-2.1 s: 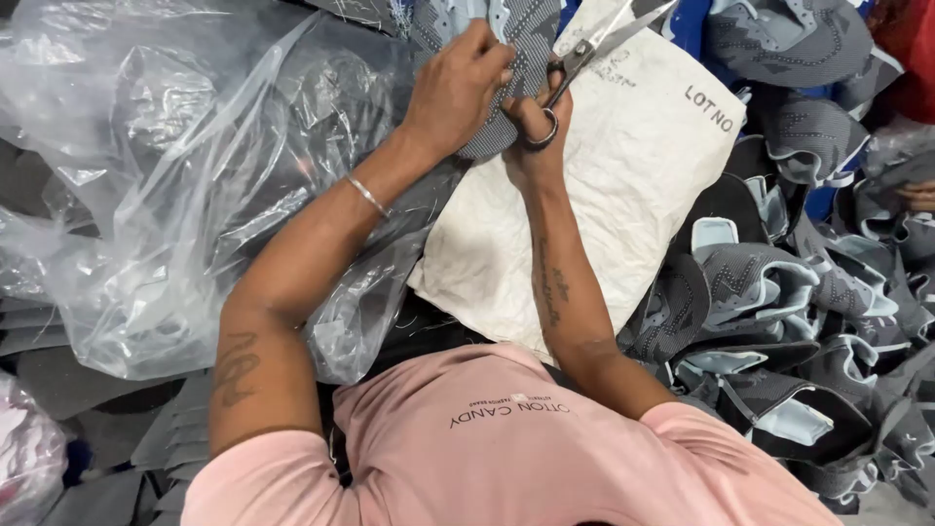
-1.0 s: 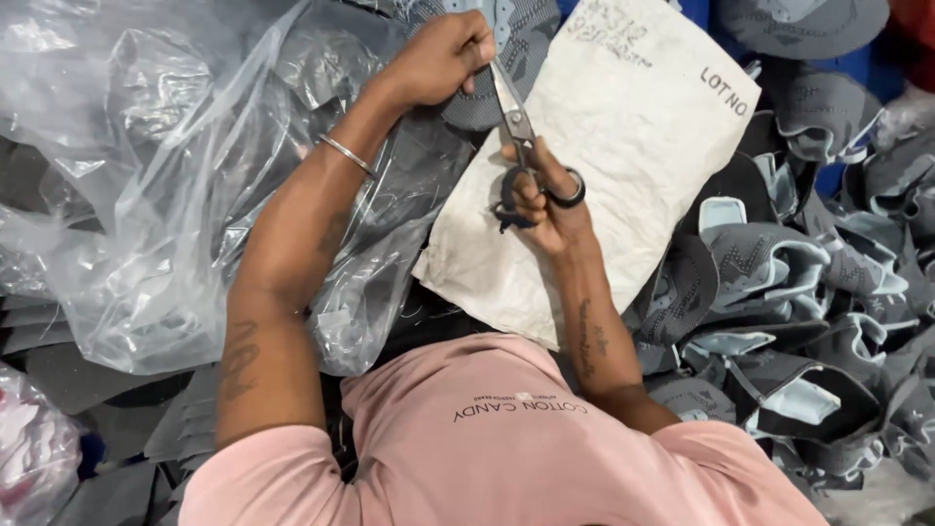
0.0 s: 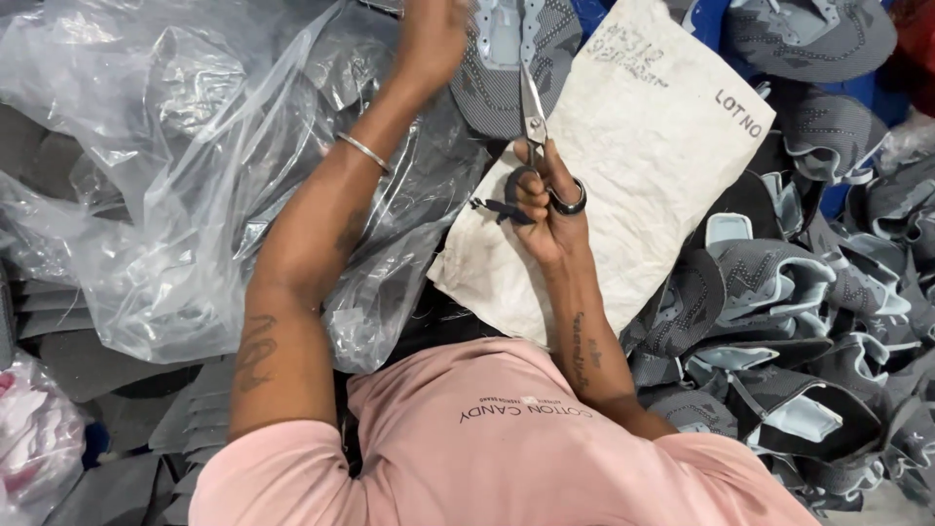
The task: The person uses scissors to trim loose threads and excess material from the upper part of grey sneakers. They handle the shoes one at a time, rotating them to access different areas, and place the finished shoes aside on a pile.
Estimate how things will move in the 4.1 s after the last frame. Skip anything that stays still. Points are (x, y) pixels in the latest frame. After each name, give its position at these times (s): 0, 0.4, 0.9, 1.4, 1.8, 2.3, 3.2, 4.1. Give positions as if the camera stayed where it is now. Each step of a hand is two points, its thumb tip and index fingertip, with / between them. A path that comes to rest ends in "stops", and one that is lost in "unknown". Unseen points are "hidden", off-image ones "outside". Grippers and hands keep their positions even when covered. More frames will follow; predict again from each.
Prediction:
black-handled metal scissors: (535, 131) (538, 133) (606, 80) outside (391, 86) outside (476, 9) outside
grey knit sneaker upper: (508, 51) (525, 46) outside outside outside outside outside outside
left hand: outside/(457, 5) (514, 11)/(496, 11) outside outside outside outside outside outside
right hand: (556, 147)/(519, 149) (550, 156)/(522, 159) (555, 139)/(565, 107) (462, 23)/outside (424, 75)/(418, 52) outside (530, 59)/(456, 64) (447, 80)/(444, 35)

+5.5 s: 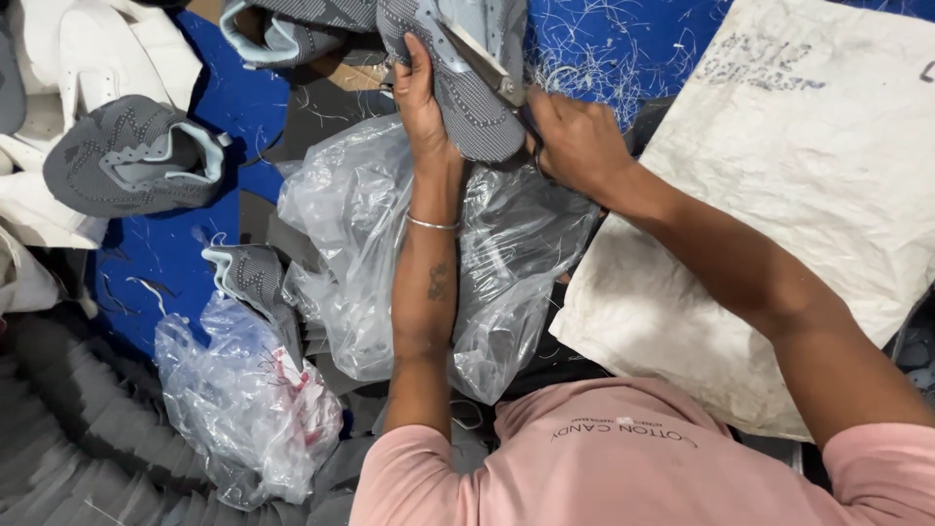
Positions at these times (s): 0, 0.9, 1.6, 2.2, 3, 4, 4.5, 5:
black-handled metal scissors: (508, 88) (534, 86) (524, 83) (650, 33) (623, 32) (536, 57) (534, 70) (523, 85)
grey knit sneaker upper: (465, 56) (448, 63) (457, 60) (499, 89) (533, 44) (454, 45) (449, 45) (455, 53)
left hand: (410, 43)/(425, 23) (373, 43)/(384, 22) (398, 44)/(410, 26) (440, 38)/(461, 27) (522, 74)/(516, 23) (412, 41)/(412, 21) (403, 37)/(404, 22) (398, 37)/(395, 16)
right hand: (527, 131)/(536, 93) (559, 132)/(539, 127) (538, 121)/(548, 104) (583, 66)/(603, 9) (575, 55)/(598, 26) (554, 97)/(567, 65) (556, 110)/(569, 79) (539, 120)/(553, 105)

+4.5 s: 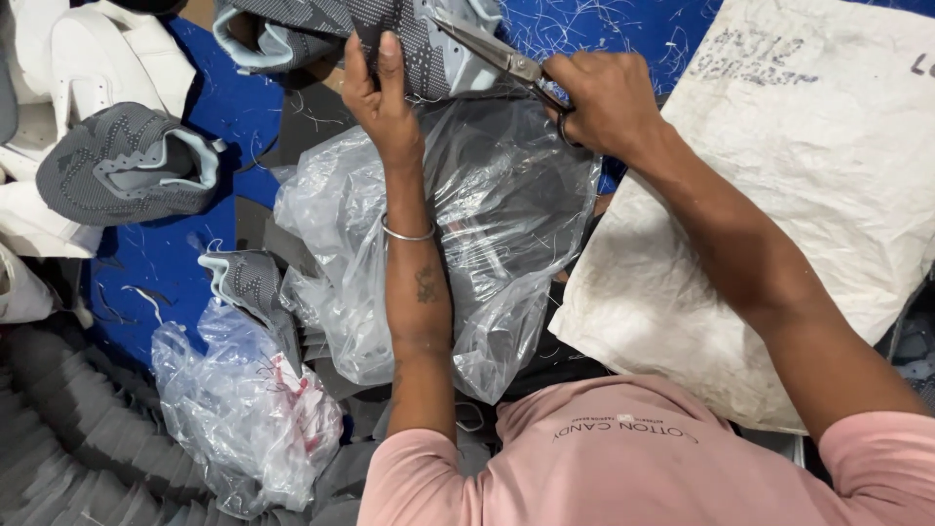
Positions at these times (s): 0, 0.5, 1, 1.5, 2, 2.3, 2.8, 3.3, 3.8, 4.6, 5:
black-handled metal scissors: (523, 69) (512, 84) (531, 71) (606, 26) (635, 44) (638, 41) (631, 54) (629, 50) (625, 36) outside outside
grey knit sneaker upper: (435, 47) (442, 54) (437, 49) (485, 36) (525, 16) (508, 17) (495, 35) (505, 48) (536, 36) outside outside
left hand: (388, 41)/(389, 25) (384, 41)/(380, 19) (380, 44)/(374, 15) (444, 56)/outside (570, 80)/(525, 6) (518, 76)/(519, 56) (563, 97)/(559, 60) (427, 24)/outside (518, 56)/outside (544, 46)/outside (521, 22)/outside
right hand: (547, 108)/(559, 77) (530, 118)/(543, 103) (522, 105)/(543, 87) (571, 57)/(570, 7) (600, 14)/(559, 10) (607, 7)/(560, 5) (602, 24)/(552, 37) (595, 27)/(561, 12) (547, 89)/outside (536, 68)/outside (535, 71)/outside

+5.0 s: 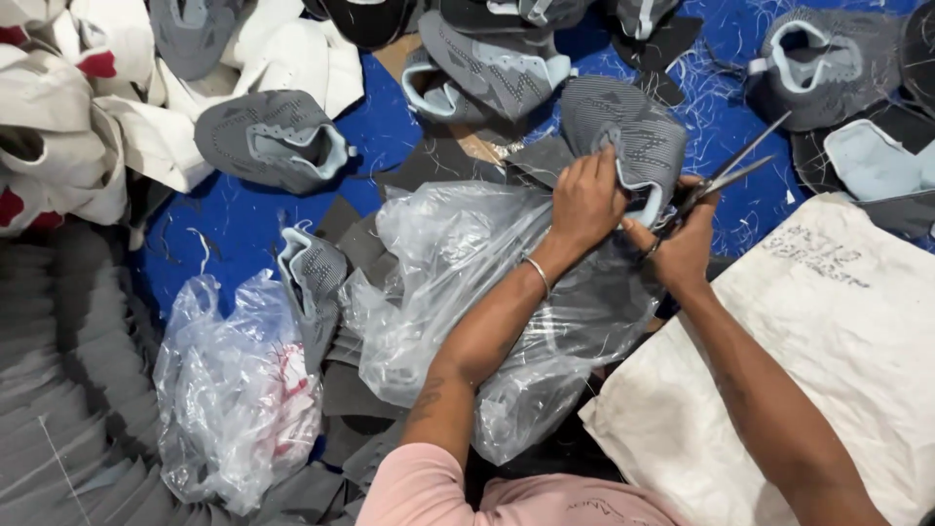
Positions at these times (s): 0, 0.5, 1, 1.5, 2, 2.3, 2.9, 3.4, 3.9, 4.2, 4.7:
black-handled metal scissors: (704, 188) (702, 174) (746, 163) (710, 194) (623, 213) (629, 213) (691, 209) (697, 212) (678, 215) (680, 217) (628, 231)
grey knit sneaker upper: (628, 139) (620, 142) (572, 83) (614, 176) (573, 164) (566, 168) (624, 188) (624, 185) (614, 188) (610, 194) (572, 177)
left hand: (620, 191)/(606, 148) (642, 198)/(607, 145) (549, 141)/(544, 116) (617, 194)/(605, 152) (552, 182)/(546, 138) (545, 176)/(554, 149) (628, 213)/(637, 185) (640, 217)/(639, 195) (633, 212)/(630, 206) (628, 211)/(621, 213) (572, 175)/(566, 181)
right hand: (626, 223)/(682, 183) (631, 220)/(676, 170) (685, 176)/(717, 163) (666, 199)/(686, 185) (631, 246)/(646, 212) (645, 240)/(654, 213) (652, 221)/(688, 197) (662, 221)/(687, 195) (639, 236)/(663, 206) (642, 235)/(663, 209) (647, 266)/(618, 263)

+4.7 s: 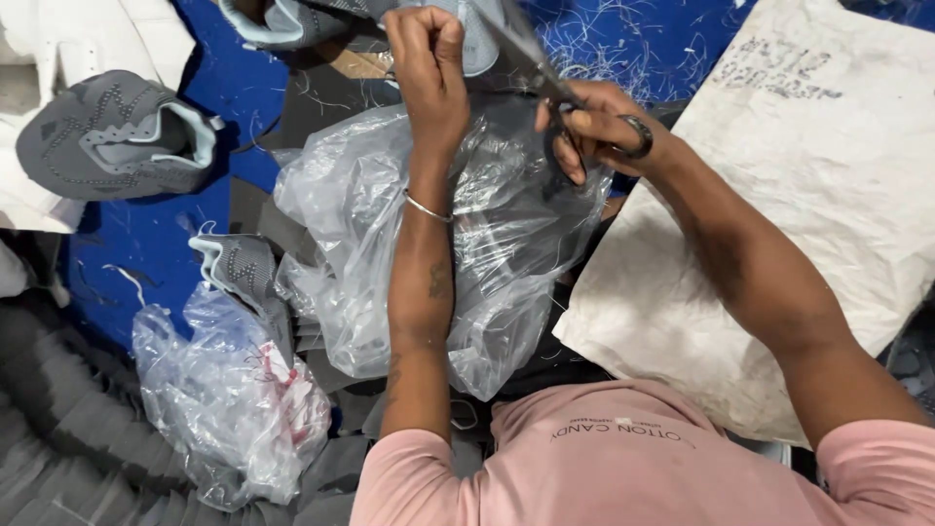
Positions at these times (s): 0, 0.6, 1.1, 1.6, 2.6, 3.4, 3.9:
black-handled metal scissors: (546, 79) (536, 74) (631, 26) (618, 35) (630, 160) (890, 128) (896, 73)
grey knit sneaker upper: (453, 23) (468, 24) (523, 24) (527, 32) (582, 44) (722, 76) (768, 97)
left hand: (451, 22)/(449, 31) (453, 17)/(452, 30) (555, 49)/(550, 51) (550, 52)/(546, 52) (573, 68)/(570, 64) (616, 126)/(607, 132) (690, 187)/(711, 135)
right hand: (578, 122)/(546, 125) (556, 122)/(538, 120) (579, 60)/(579, 39) (570, 73)/(584, 30) (665, 189)/(616, 207) (746, 160)/(814, 105) (797, 162)/(799, 87)

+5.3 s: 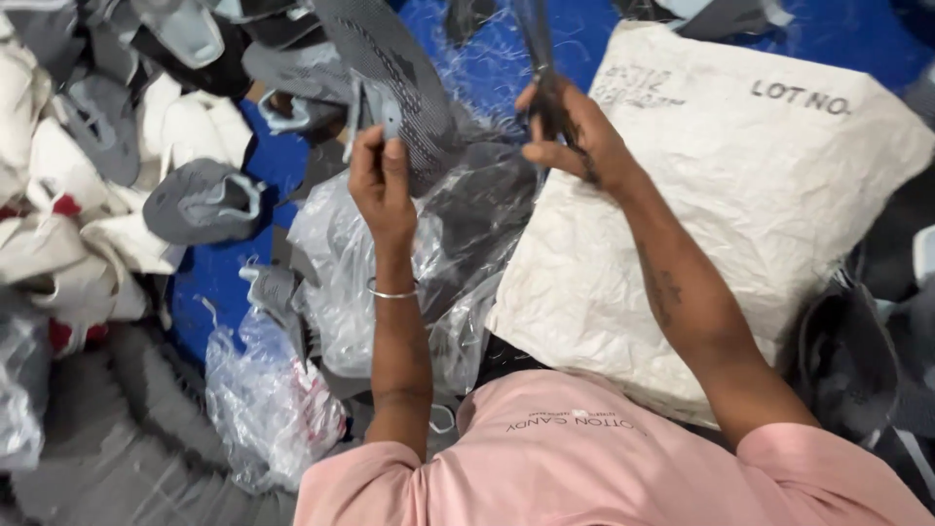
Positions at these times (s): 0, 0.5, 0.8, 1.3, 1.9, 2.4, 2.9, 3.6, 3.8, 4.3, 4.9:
black-handled metal scissors: (545, 80) (503, 122) (511, 127) (525, 86) (602, 55) (536, 92) (491, 143) (515, 130) (492, 145) (608, 87) (602, 69)
grey knit sneaker upper: (392, 85) (425, 111) (389, 103) (408, 112) (490, 92) (407, 96) (383, 107) (371, 101) (383, 102) (518, 99) (507, 72)
left hand: (390, 144)/(393, 131) (408, 158)/(405, 150) (391, 158)/(389, 143) (402, 167)/(403, 150) (440, 168)/(425, 166) (402, 144)/(408, 141) (374, 148)/(379, 132) (348, 144)/(350, 122) (363, 143)/(365, 128) (572, 206)/(574, 169) (443, 148)/(457, 116)
right hand: (530, 150)/(527, 100) (513, 167)/(498, 165) (525, 156)/(488, 157) (515, 149)/(512, 137) (570, 104)/(560, 60) (510, 136)/(531, 77) (501, 176)/(500, 125) (503, 167)/(512, 148) (508, 165)/(513, 133) (567, 101)/(562, 79) (544, 130)/(567, 58)

